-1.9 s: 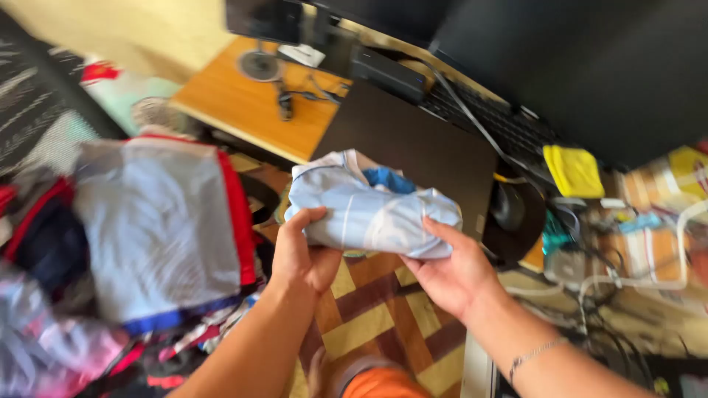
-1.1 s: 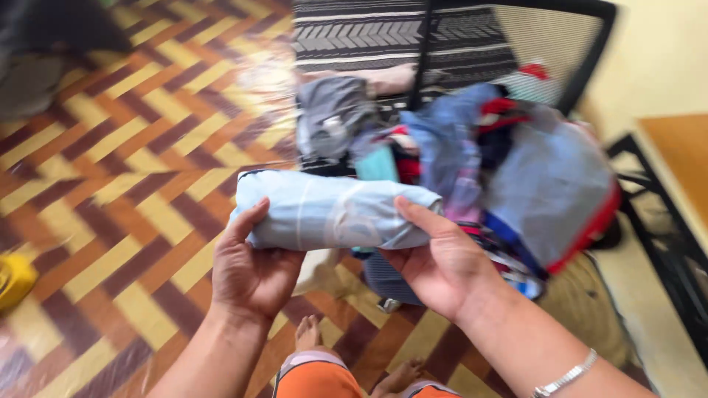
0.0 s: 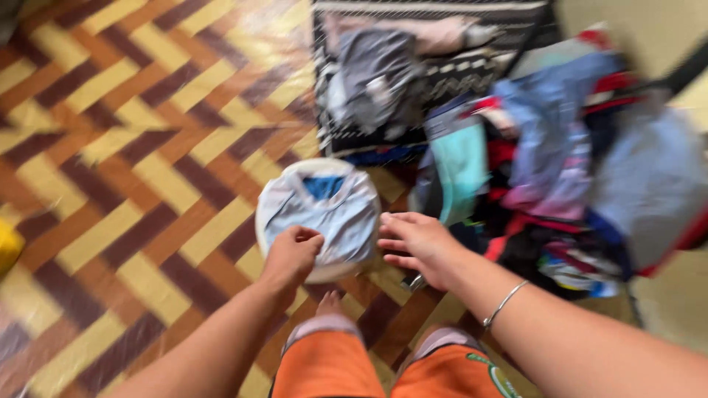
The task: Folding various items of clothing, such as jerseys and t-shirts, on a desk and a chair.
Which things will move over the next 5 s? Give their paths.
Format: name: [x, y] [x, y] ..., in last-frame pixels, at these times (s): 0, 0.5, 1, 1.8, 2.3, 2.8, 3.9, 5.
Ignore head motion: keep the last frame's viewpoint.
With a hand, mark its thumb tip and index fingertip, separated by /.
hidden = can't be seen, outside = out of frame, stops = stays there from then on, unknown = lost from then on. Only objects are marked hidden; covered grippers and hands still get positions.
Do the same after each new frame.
blue and pink jersey: [548, 133] [508, 96] [608, 70] [652, 76] [549, 99] [553, 111] outside outside
teal and navy garment: [459, 164] [459, 164] [459, 164] [384, 176] [355, 180] [384, 164] [508, 188] hidden
left hand: [321, 239]/[319, 240] [452, 181]/[450, 178] [469, 119]/[455, 140] [617, 63]/[600, 27] [337, 153]/[339, 165] [363, 149]/[359, 150] [674, 50]/[655, 66] outside
right hand: [386, 217]/[386, 222] [485, 182]/[487, 175] [552, 122]/[553, 118] [651, 168]/[636, 145] [571, 121]/[544, 116] [605, 146]/[579, 136] outside outside

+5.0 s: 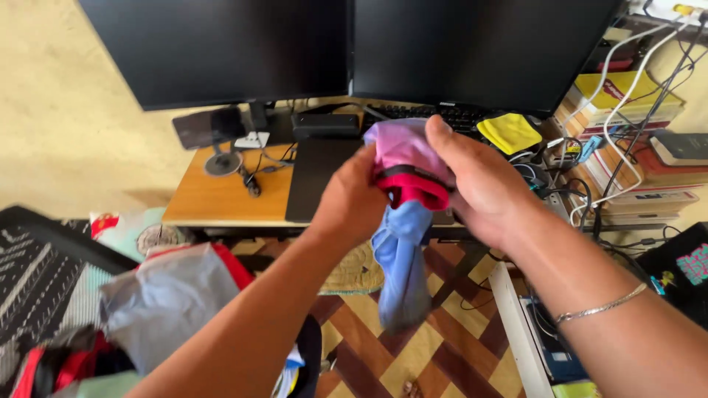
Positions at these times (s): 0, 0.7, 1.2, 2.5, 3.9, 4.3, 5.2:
blue and pink jersey: [405, 210] [431, 158] [398, 134] [405, 141] [409, 168] [387, 63] [388, 179]
left hand: [388, 182]/[398, 148] [417, 75]/[409, 91] [348, 55]/[335, 86] [415, 82]/[387, 67] [244, 144]/[254, 149] [212, 50]/[241, 54] [238, 195]/[231, 204]
right hand: [437, 120]/[407, 139] [434, 134]/[441, 117] [417, 117]/[427, 114] [435, 95]/[418, 119] [549, 111]/[532, 111] [573, 42]/[558, 52] [551, 193]/[556, 199]

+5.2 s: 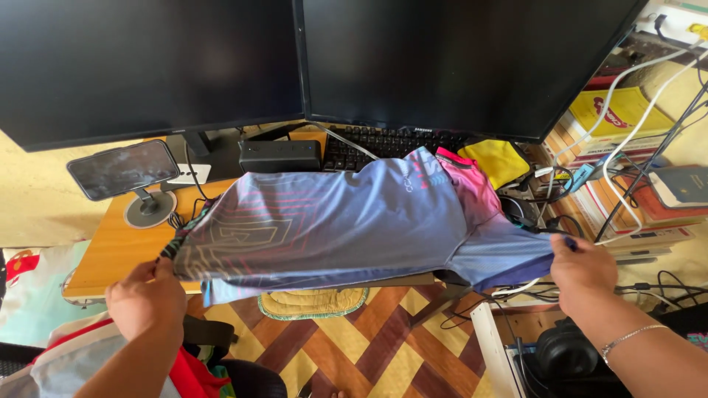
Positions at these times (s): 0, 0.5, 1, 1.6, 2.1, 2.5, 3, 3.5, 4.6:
blue and pink jersey: [360, 227] [355, 226] [360, 239] [343, 96] [359, 242] [359, 247] [345, 217] [346, 76] [339, 257]
left hand: [165, 259]/[159, 267] [169, 258]/[181, 242] [191, 256]/[216, 272] outside [196, 298]/[217, 289] [231, 279]/[239, 292] [233, 205]/[249, 214] [188, 77]/[214, 74] [156, 335]/[154, 336]
right hand: [554, 237]/[558, 241] [580, 216]/[568, 233] [552, 244]/[528, 244] outside [522, 257]/[506, 252] [484, 255]/[480, 265] [469, 170]/[447, 183] [516, 54]/[497, 45] [520, 298]/[511, 305]

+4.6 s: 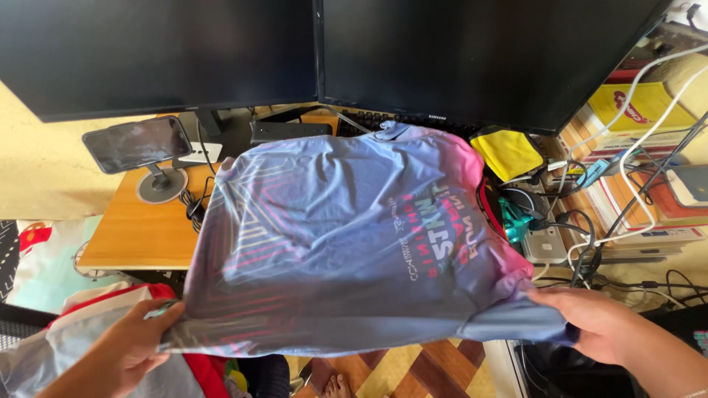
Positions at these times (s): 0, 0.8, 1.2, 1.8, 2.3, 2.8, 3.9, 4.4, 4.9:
blue and pink jersey: [354, 243] [352, 239] [353, 219] [345, 211] [351, 217] [350, 217] [354, 207] [351, 213] [356, 218]
left hand: [175, 309]/[172, 310] [126, 330]/[143, 318] [156, 210]/[161, 222] [219, 221]/[213, 209] [268, 171]/[259, 150] [261, 166]/[253, 160] [227, 167]/[214, 162] [217, 173]/[221, 184] [213, 185]/[203, 189]
right hand: [531, 291]/[521, 297] [570, 269]/[546, 255] [527, 162]/[517, 171] [433, 215]/[421, 208] [394, 155]/[382, 134] [388, 151]/[381, 137] [452, 136]/[460, 126] [469, 134]/[469, 133] [473, 159]/[480, 162]

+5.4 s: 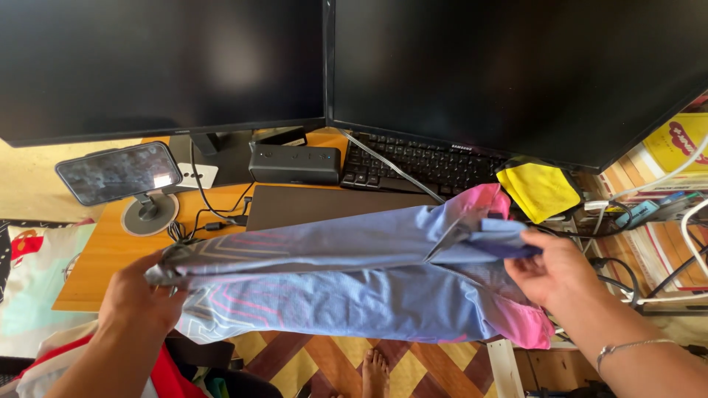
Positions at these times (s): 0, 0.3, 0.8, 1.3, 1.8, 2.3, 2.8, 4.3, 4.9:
blue and pink jersey: [360, 274] [357, 275] [346, 286] [338, 287] [317, 278] [318, 294] [395, 293] [409, 248] [403, 251]
left hand: [157, 256]/[158, 256] [157, 292]/[130, 301] [186, 273]/[180, 279] [119, 292]/[90, 338] [148, 286]/[186, 301] [119, 286]/[133, 289] [313, 213]/[303, 239] [319, 198]/[289, 179] [461, 248]/[464, 241]
right hand: [527, 232]/[526, 232] [507, 262]/[522, 250] [403, 252]/[400, 232] [409, 270]/[399, 236] [423, 267]/[419, 250] [433, 277]/[431, 251] [457, 282]/[460, 251] [503, 251]/[509, 273] [525, 238]/[524, 246]

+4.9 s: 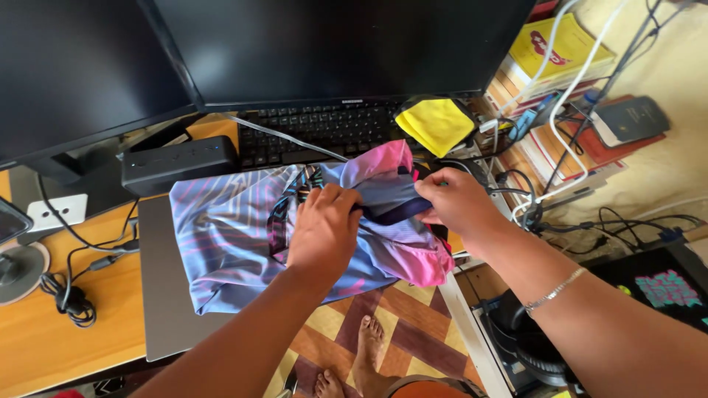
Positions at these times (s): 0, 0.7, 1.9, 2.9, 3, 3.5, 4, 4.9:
blue and pink jersey: [304, 232] [311, 235] [307, 236] [248, 244] [241, 241] [235, 248] [222, 253] [227, 245]
left hand: [358, 212]/[359, 205] [353, 266]/[352, 259] [414, 268]/[401, 206] [225, 276]/[211, 304] [202, 277]/[192, 285] [169, 260]/[164, 275] [116, 240]/[120, 242] [132, 243]/[148, 263]
right hand: [417, 184]/[420, 191] [422, 252]/[428, 247] [408, 190]/[407, 198] [288, 210]/[273, 181] [291, 214]/[284, 187] [284, 215]/[298, 203] [247, 191]/[245, 191] [259, 189]/[275, 190]

